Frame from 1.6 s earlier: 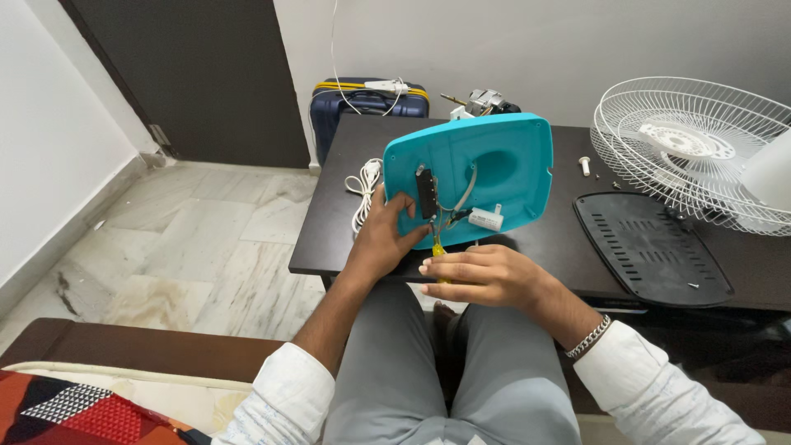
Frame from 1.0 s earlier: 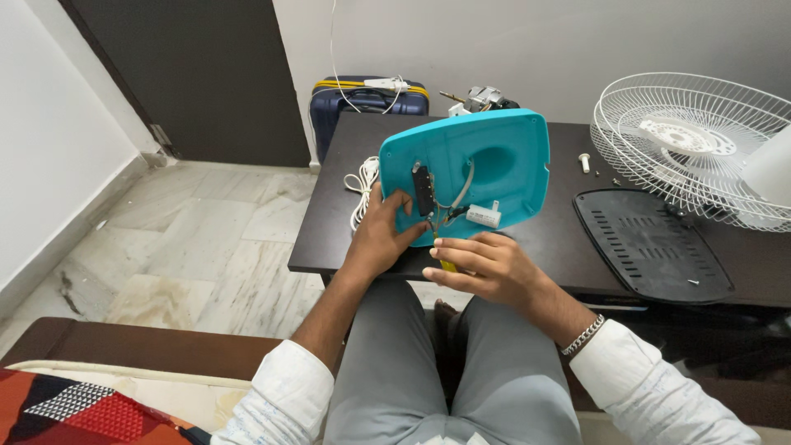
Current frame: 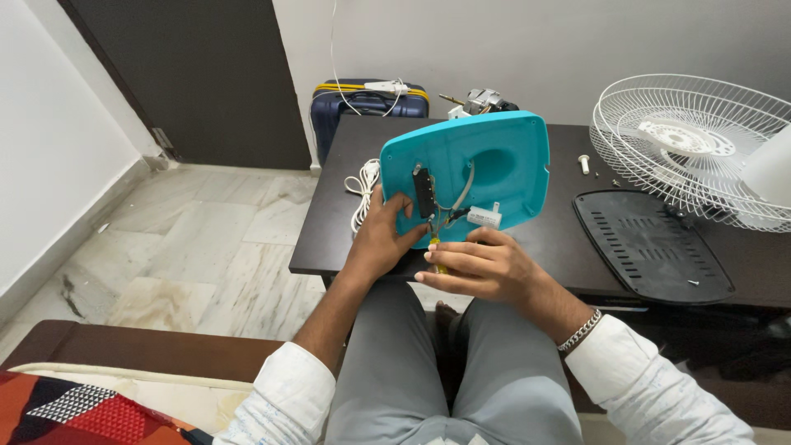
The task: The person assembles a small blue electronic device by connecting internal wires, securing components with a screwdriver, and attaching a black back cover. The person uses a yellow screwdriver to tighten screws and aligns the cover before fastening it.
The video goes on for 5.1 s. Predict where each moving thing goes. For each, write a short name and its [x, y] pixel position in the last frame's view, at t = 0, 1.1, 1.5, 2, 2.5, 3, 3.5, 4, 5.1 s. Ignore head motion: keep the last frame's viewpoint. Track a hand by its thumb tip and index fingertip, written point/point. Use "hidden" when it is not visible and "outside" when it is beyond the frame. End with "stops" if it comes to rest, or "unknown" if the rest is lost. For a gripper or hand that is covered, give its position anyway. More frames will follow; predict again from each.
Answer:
right hand: [439, 269]/[419, 276] [450, 278]/[433, 278] [431, 266]/[427, 268] [445, 275]/[426, 275] [436, 267]/[421, 279] [447, 275]/[429, 278] [442, 270]/[438, 257] [447, 271]/[437, 275] [440, 266]/[415, 270]

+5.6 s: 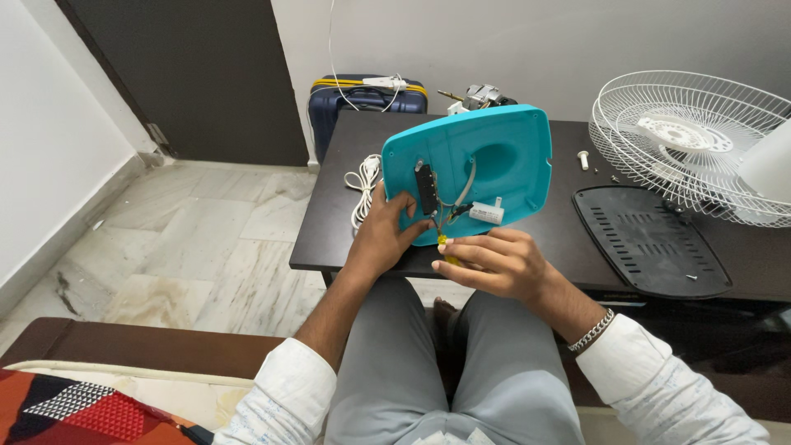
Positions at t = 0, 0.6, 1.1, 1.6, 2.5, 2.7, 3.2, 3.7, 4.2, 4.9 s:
yellow screwdriver: [444, 242] [442, 242] [438, 240] [443, 244] [449, 245] [465, 242] [464, 250] [463, 254] [461, 253] [440, 243]
left hand: [432, 225]/[407, 217] [431, 226]/[410, 217] [431, 225]/[414, 215] [435, 230]/[416, 215] [439, 235]/[412, 215] [440, 235]/[413, 214] [433, 226]/[413, 215] [432, 227]/[413, 215] [432, 226]/[414, 218] [430, 225]/[431, 216]
right hand: [448, 263]/[438, 265] [441, 268]/[441, 260] [448, 267]/[439, 266] [458, 271]/[441, 260] [455, 271]/[445, 257] [466, 251]/[468, 240] [454, 253]/[463, 249] [447, 256]/[457, 246] [445, 257]/[455, 246] [440, 254]/[429, 253]

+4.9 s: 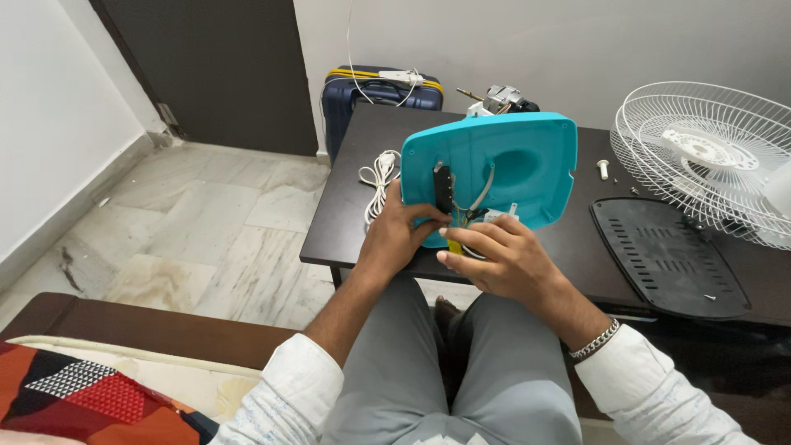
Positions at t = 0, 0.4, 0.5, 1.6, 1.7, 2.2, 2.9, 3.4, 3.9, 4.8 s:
right hand: [452, 258]/[442, 256] [460, 269]/[435, 271] [456, 274]/[432, 275] [453, 264]/[430, 268] [450, 262]/[427, 270] [451, 263]/[429, 270] [460, 262]/[441, 263] [453, 258]/[445, 257] [446, 260]/[441, 265] [454, 274]/[439, 273]

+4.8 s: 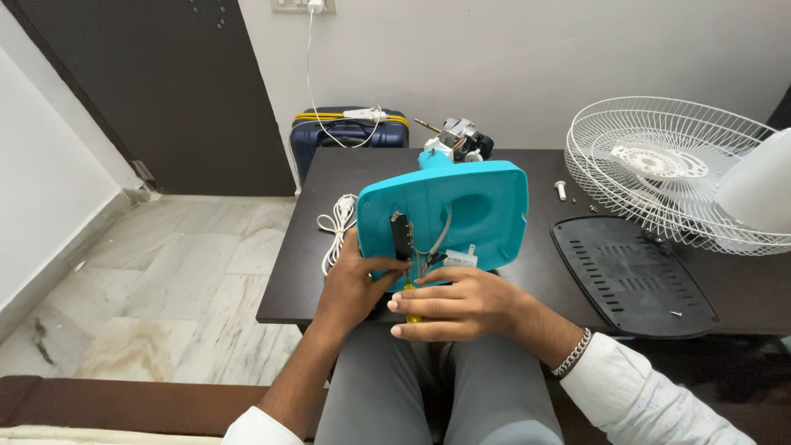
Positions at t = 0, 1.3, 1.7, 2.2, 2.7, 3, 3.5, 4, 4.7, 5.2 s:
right hand: [413, 325]/[394, 328] [431, 306]/[409, 321] [424, 306]/[411, 302] [424, 301]/[405, 309] [422, 314]/[408, 318] [423, 321]/[408, 326] [423, 319]/[412, 316] [425, 324]/[408, 329] [428, 319]/[409, 319] [425, 315]/[422, 315]

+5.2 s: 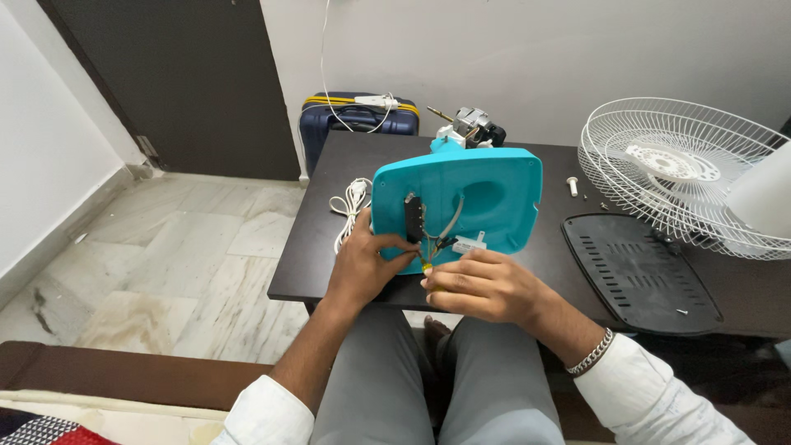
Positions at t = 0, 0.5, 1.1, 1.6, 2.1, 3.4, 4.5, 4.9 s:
turquoise fan base: [456, 210] [454, 210] [441, 203] [441, 203] [441, 203] [429, 203] [438, 197] [438, 197]
yellow screwdriver: [428, 269] [433, 277] [557, 226] [571, 233] [533, 229] stops
left hand: [416, 259]/[413, 245] [414, 258]/[411, 244] [390, 237]/[358, 231] [517, 319]/[512, 304] [627, 418]/[647, 354] [512, 273]/[507, 266] [428, 262]/[431, 244] [430, 278]/[438, 267]
right hand: [435, 296]/[433, 295] [429, 299]/[439, 296] [562, 254]/[567, 256] [564, 251]/[567, 246] [544, 246]/[568, 238] [666, 304]/[675, 284] [677, 315]/[683, 309] [663, 301]/[677, 295]

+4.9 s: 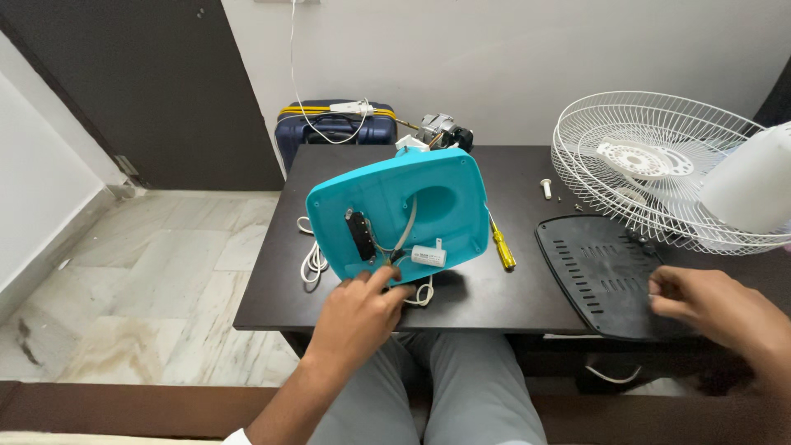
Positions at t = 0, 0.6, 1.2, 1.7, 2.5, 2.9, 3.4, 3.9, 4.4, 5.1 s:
white capacitor: [429, 256] [429, 256] [429, 256] [429, 256] [429, 268] [422, 268] [437, 251] [443, 238] [429, 236] [393, 221]
knotted white power cord: [424, 293] [435, 262] [461, 268] [465, 231] [439, 210] [419, 213] [417, 210] [408, 206] stops
left hand: [397, 302]/[403, 290] [426, 270]/[423, 262] [430, 284]/[428, 273] [433, 275]/[422, 264] [419, 250]/[414, 236] [407, 246]/[409, 227] [398, 223]/[402, 212] [399, 223]/[399, 217] [398, 229]/[405, 203] [399, 236]/[395, 206]
right hand: [645, 306]/[659, 298] [510, 273]/[512, 276] [486, 265]/[503, 254] [511, 201]/[528, 207] [437, 283]/[449, 257] [429, 281]/[442, 261] [443, 264]/[470, 252] [451, 247]/[464, 235] [424, 233]/[445, 220] [426, 225]/[432, 213]

